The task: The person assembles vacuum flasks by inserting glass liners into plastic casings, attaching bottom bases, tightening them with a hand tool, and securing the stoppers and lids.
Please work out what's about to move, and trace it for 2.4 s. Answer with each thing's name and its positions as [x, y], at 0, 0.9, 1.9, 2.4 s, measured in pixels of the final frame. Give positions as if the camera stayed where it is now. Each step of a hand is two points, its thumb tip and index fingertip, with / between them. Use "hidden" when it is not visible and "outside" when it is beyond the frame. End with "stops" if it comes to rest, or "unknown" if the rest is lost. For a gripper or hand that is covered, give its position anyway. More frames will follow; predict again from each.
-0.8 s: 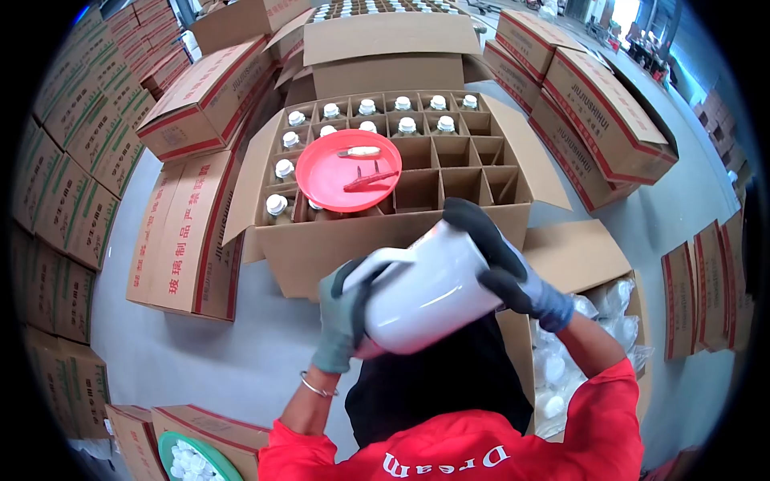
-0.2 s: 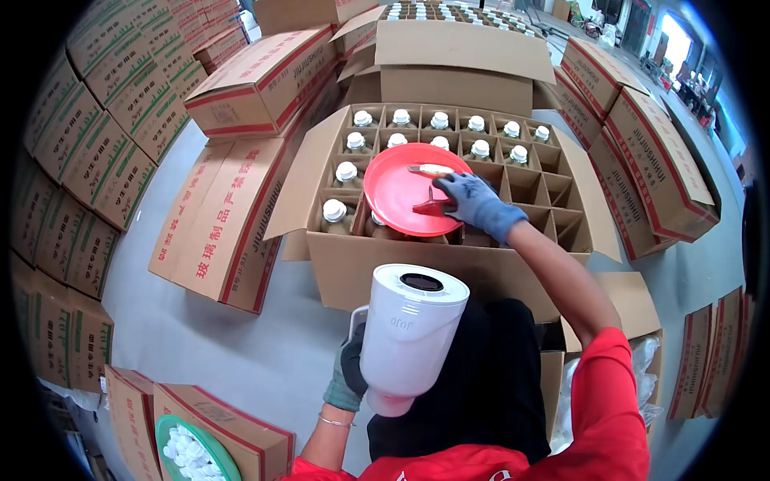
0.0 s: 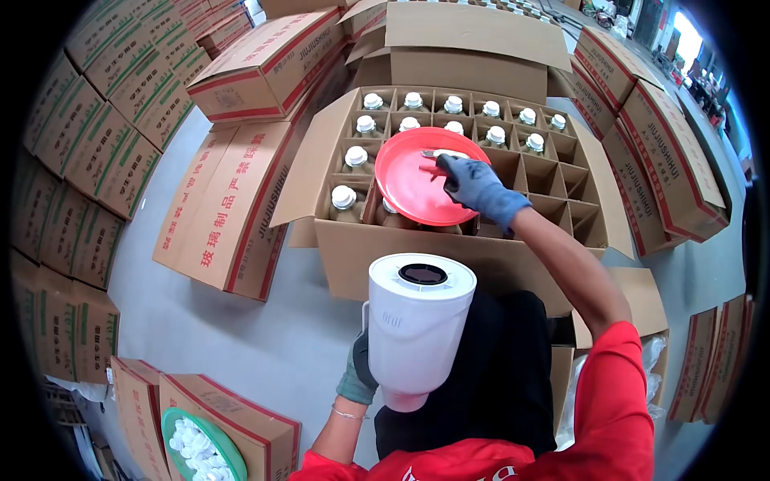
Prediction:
white vacuum flask with handle: [416, 328] [465, 367] [448, 399] [432, 431]
red pronged hand tool: [448, 188] [513, 321] [537, 400] [512, 449]
left hand: [385, 339]/[393, 324] [411, 341]/[420, 328] [424, 362]/[441, 357] [434, 399]/[452, 398]
right hand: [450, 187]/[443, 169] [525, 342]/[511, 301] [534, 393]/[504, 398] [501, 433]/[484, 428]

